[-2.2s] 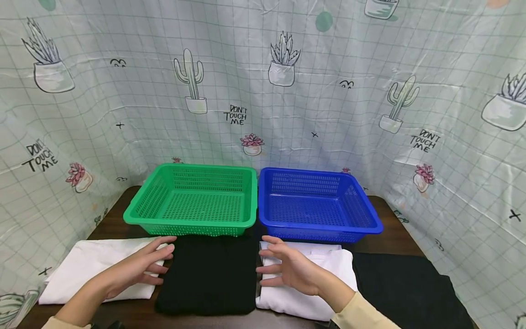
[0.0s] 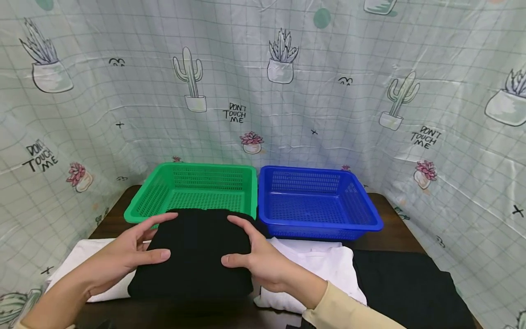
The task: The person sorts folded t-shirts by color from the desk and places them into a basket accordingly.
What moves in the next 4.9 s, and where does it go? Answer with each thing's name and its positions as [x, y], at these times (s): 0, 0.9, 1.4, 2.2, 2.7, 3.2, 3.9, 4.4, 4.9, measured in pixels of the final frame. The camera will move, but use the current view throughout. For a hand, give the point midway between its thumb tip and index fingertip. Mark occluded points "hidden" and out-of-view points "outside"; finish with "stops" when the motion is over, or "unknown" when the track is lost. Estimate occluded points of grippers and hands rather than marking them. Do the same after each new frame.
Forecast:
folded black t-shirt: [196, 254] [194, 180] [197, 186] [198, 194] [198, 197] stops
left hand: [177, 229] [178, 163] [184, 174] [188, 182] [189, 190] [188, 194] [190, 195] [190, 193] [195, 180]
right hand: [228, 235] [219, 170] [220, 179] [216, 189] [215, 193] [215, 194] [216, 193] [218, 191] [234, 180]

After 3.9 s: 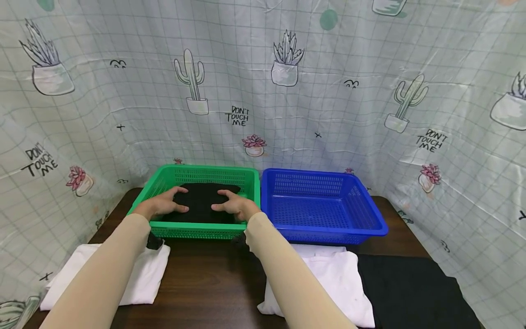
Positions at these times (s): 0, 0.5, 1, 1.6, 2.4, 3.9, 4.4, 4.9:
left hand: [192, 198] [191, 197] [197, 184] [249, 188] [357, 257] [372, 276] [382, 282] [382, 284]
right hand: [218, 197] [220, 194] [237, 184] [320, 183] [417, 229] [441, 273] [433, 270] [427, 272]

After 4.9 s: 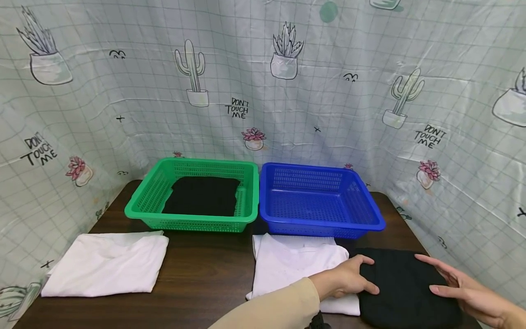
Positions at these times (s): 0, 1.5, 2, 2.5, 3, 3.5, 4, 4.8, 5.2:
folded black t-shirt: [408, 287] [408, 277] [377, 260] [323, 232] [270, 211] [226, 192] [201, 181] [198, 190] [199, 191]
left hand: [377, 277] [378, 254] [346, 235] [299, 205] [250, 187] [210, 171] [185, 163] [183, 175] [184, 176]
right hand: [422, 266] [422, 255] [398, 241] [347, 216] [299, 197] [256, 177] [229, 168] [223, 178] [223, 179]

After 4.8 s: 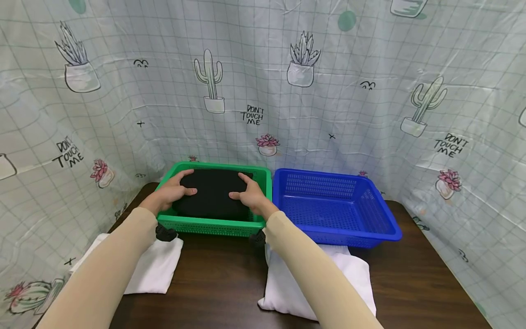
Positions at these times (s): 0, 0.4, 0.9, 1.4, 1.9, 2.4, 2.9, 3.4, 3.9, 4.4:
left hand: [198, 179] [199, 180] [199, 184] [199, 187] [200, 189] [200, 189] [200, 188] [199, 184] [220, 178] [245, 214]
right hand: [237, 182] [236, 183] [236, 186] [236, 189] [237, 190] [237, 190] [237, 188] [242, 183] [272, 181] [347, 214]

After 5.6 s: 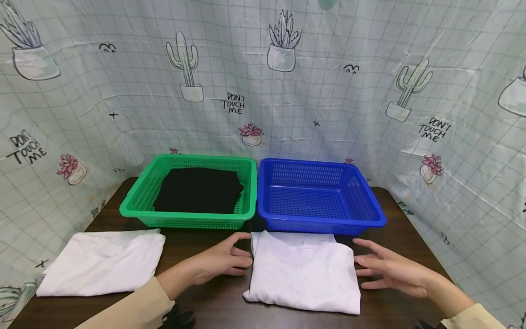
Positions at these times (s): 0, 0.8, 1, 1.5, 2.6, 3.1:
folded white t-shirt: [302, 272] [300, 271] [298, 272] [297, 271] [290, 271] [302, 258]
left hand: [254, 246] [269, 247] [274, 250] [277, 253] [268, 248] [275, 234]
right hand: [358, 246] [330, 249] [325, 251] [324, 250] [317, 253] [329, 237]

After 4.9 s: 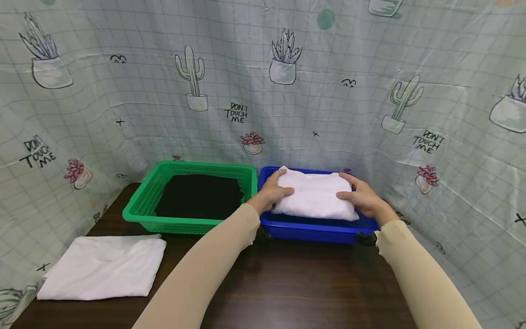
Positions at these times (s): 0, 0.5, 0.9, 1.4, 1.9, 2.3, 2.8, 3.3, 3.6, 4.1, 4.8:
folded white t-shirt: [316, 195] [315, 200] [314, 202] [314, 203] [313, 205] stops
left hand: [291, 179] [293, 184] [293, 186] [293, 188] [293, 190] [293, 194] [292, 197] [293, 198] [294, 197] [294, 194] [263, 175]
right hand: [337, 183] [337, 189] [337, 191] [335, 193] [335, 195] [334, 198] [334, 200] [334, 201] [334, 202] [336, 193] [313, 186]

